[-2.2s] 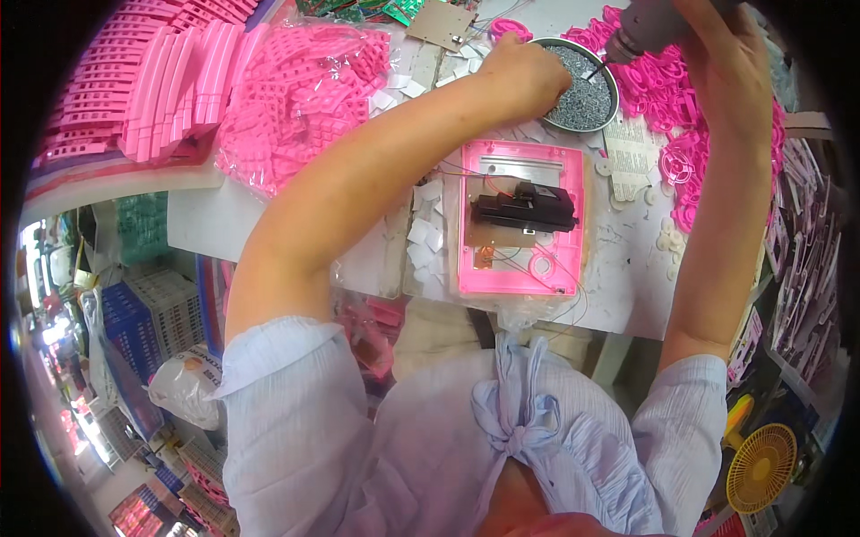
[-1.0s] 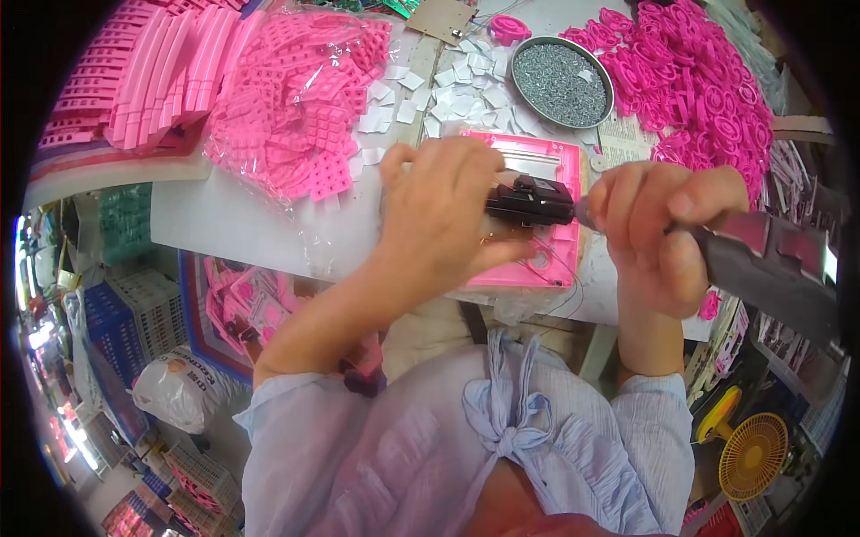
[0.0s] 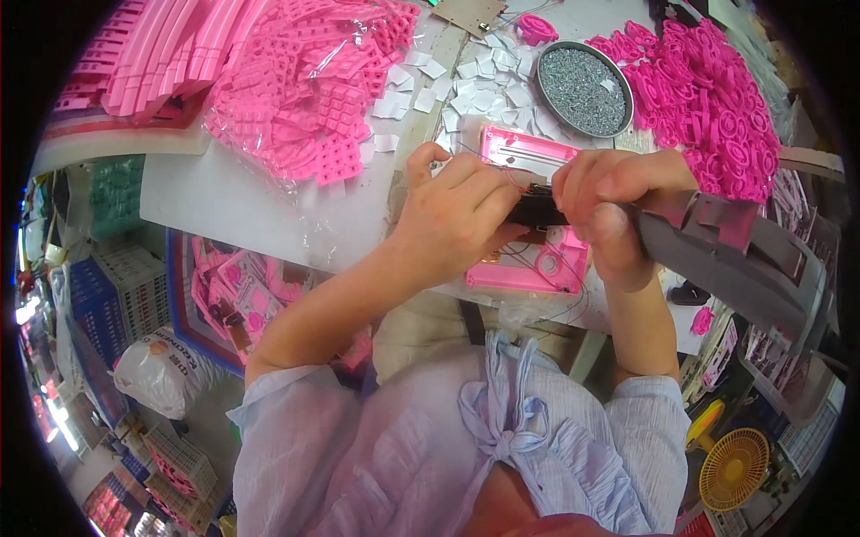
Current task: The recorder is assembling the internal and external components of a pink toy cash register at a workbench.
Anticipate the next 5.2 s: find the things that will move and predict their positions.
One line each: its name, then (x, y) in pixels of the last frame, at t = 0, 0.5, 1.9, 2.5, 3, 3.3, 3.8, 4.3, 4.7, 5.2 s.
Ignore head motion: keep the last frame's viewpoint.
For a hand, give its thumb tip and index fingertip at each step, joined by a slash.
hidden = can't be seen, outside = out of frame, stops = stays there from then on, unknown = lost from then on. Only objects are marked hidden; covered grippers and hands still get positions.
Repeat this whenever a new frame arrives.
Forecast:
gray electric screwdriver: (712, 252) (754, 149) (786, 193) (789, 228) (780, 219) (734, 135) (768, 84) (782, 106) (789, 120) (789, 120)
black plastic roller mechanism: (532, 207) (540, 195) (529, 153) (529, 153) (529, 153) (551, 161) (534, 149) hidden hidden hidden
round magenta knob: (536, 30) (536, 30) (536, 30) (536, 30) (536, 30) (536, 30) (536, 30) (536, 30) (536, 30) outside
left hand: (513, 228)/(517, 196) (513, 218)/(515, 177) (571, 90)/(569, 88) (581, 174)/(577, 167) (569, 185)/(573, 161) (544, 176)/(549, 148) (511, 174)/(535, 138) (295, 344)/(291, 289) (398, 218)/(404, 200) (547, 8)/outside
right hand: (586, 207)/(607, 177) (560, 229)/(566, 136) (787, 172)/(801, 149) (764, 196)/(766, 136) (707, 172)/(717, 128) (625, 106)/(636, 102) (723, 99)/(745, 78) outside (690, 74)/(692, 55) (681, 130)/(686, 99)

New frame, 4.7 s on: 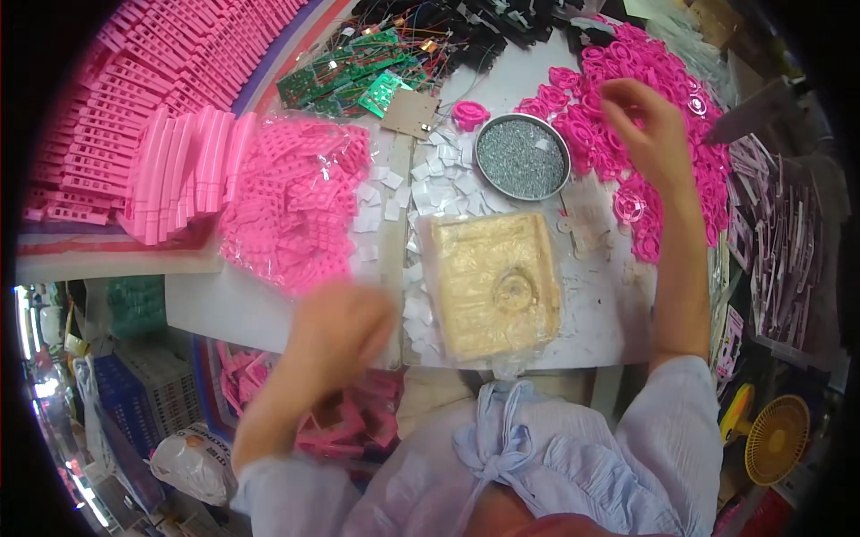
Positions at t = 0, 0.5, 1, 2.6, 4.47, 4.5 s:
round magenta knob: (470, 114) (469, 78) (513, 286) hidden hidden hidden
pink toy panel with keypad grid: hidden hidden hidden (561, 323) (488, 269) (490, 271)
left hand: (389, 311)/(391, 296) (472, 93)/(477, 65) (504, 340)/(503, 316) (497, 333)/(481, 250) (469, 312)/(404, 252) (470, 311)/(405, 251)
right hand: (608, 103)/(606, 82) (602, 168)/(599, 138) (524, 275)/(525, 264) (577, 361)/(547, 298) (510, 326)/(522, 251) (509, 330)/(518, 256)

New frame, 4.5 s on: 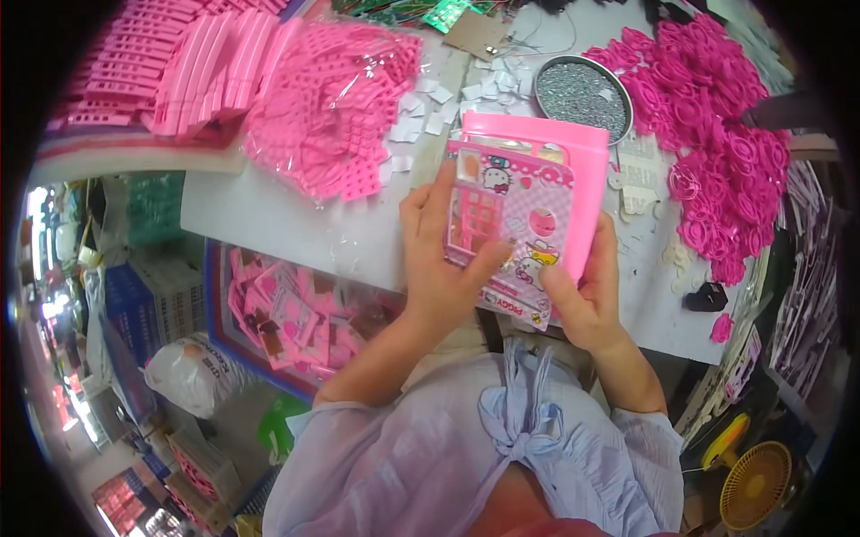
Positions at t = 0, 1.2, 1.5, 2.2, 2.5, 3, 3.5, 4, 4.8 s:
pink toy panel with keypad grid: (533, 204) (505, 221) (503, 204) (546, 164) (537, 229) (534, 217) stops
printed cartoon faceplate card: (508, 234) (495, 237) (496, 217) (540, 181) hidden hidden hidden hidden hidden
small white plastic disc: hidden hidden hidden hidden hidden hidden (669, 210) (558, 278) (554, 231)
left hand: (501, 246)/(441, 166) (453, 210)/(429, 165) (429, 171)/(443, 165) (467, 188)/(461, 202) (460, 214)/(488, 203) (521, 283)/(540, 254) (525, 279)/(542, 258) (544, 299)/(554, 275) (522, 279)/(538, 243)
right hand: (542, 274)/(566, 196) (538, 286)/(539, 189) (554, 291)/(550, 220) (586, 235)/(587, 189) (596, 240)/(589, 196) (589, 240)/(592, 202) (660, 218)/(661, 201) (570, 276)/(573, 258) (566, 229)/(569, 211)

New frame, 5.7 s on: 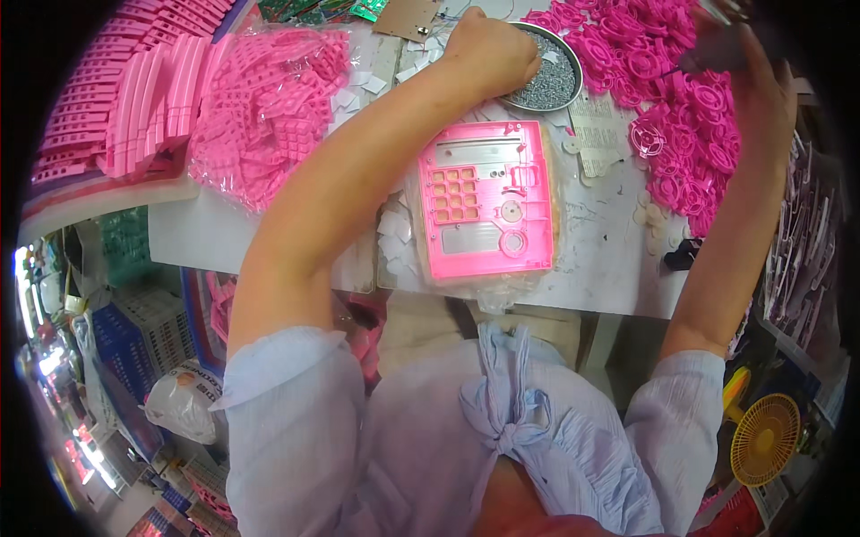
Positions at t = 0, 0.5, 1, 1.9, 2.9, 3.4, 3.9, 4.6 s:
gray electric screwdriver: (728, 48) (715, 220) (686, 206) (768, 130) (753, 133) (750, 46) stops
pink button keypad: hidden hidden hidden hidden (314, 65) (376, 149) (464, 282) (459, 198)
left hand: (529, 68)/(516, 64) (514, 230)/(521, 223) (513, 243)/(513, 216) (382, 21)/(371, 22) (321, 95)/(314, 65) (350, 175)/(358, 165) (432, 283)/(430, 282) (397, 273)/(401, 245)
right hand: (741, 64)/(744, 44) (673, 251)/(655, 150) (587, 206)/(592, 162) (710, 100)/(707, 43) (703, 117)/(712, 93) (697, 162)/(783, 162) (487, 281)/(491, 250) (471, 177)/(467, 166)

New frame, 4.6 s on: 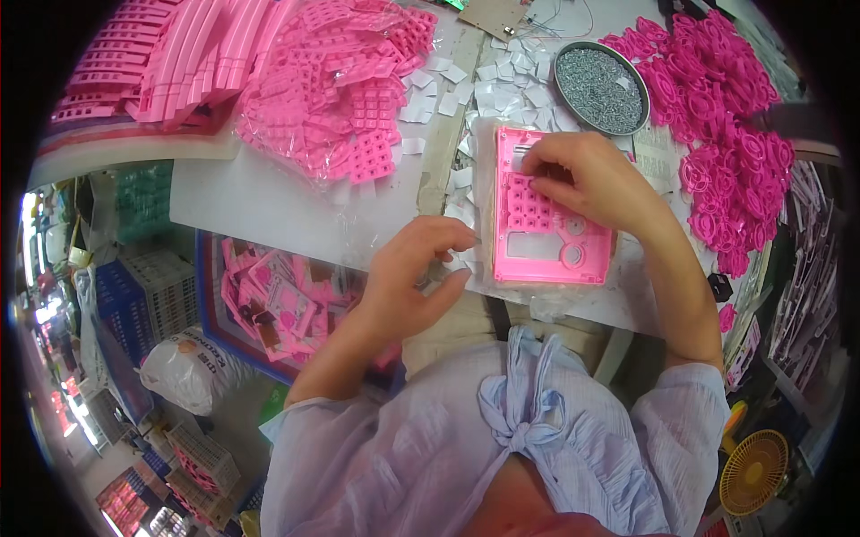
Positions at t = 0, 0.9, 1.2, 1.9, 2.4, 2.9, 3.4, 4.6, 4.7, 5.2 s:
brown and green circuit board with wires: (494, 15) (509, 15) outside (563, 183) (540, 173) (458, 161) (467, 152) (561, 213) (547, 201) (535, 199)
left hand: (454, 269)/(467, 242) (495, 10)/(467, 0) outside (521, 224)/(470, 150) (517, 208)/(485, 136) (460, 199)/(474, 168) (439, 176)/(493, 150) (516, 331)/(529, 285) (506, 333)/(519, 285) (509, 271)/(515, 220)
right hand: (540, 185)/(536, 173) (520, 291)/(516, 203) (625, 177)/(597, 120) (579, 137)/(549, 121) (581, 184)/(579, 144) (589, 210)/(580, 183) (549, 205)/(556, 165) (569, 214)/(561, 186) (553, 193)/(547, 169) (549, 185)/(561, 152)

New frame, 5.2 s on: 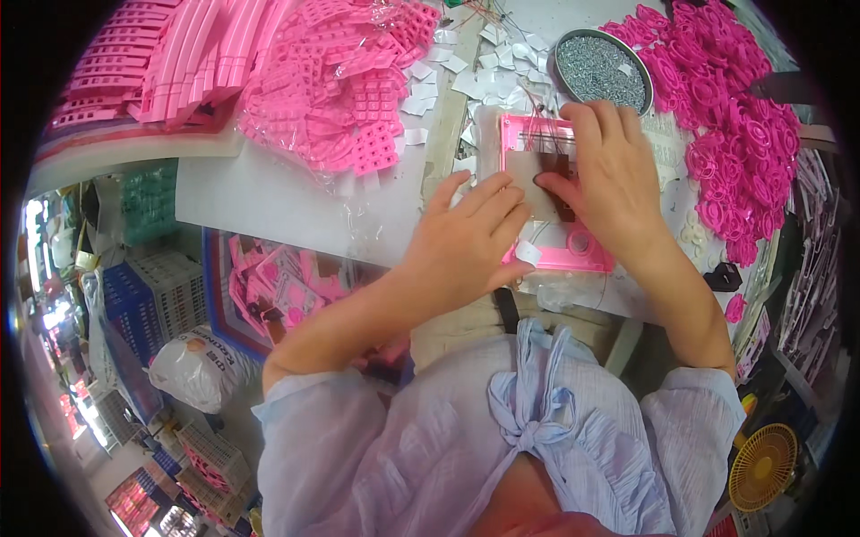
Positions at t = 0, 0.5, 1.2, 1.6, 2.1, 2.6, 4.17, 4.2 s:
gray electric screwdriver: (790, 87) (790, 87) hidden (793, 117) (772, 349) (769, 333) (678, 136) (677, 115)
left hand: (517, 260)/(523, 208) (518, 280)/(526, 208) (609, 86)/(604, 79) (615, 66)/(604, 60) (564, 265)/(568, 256) (561, 269)/(562, 261) (543, 263)/(537, 226) (544, 266)/(538, 227)
right hand: (557, 172)/(568, 139) (541, 235)/(537, 179) (784, 87)/(774, 62) (755, 105)/(749, 65) (736, 365)/(768, 308) (710, 364)/(741, 296) (562, 133)/(566, 115) (565, 131)/(568, 109)

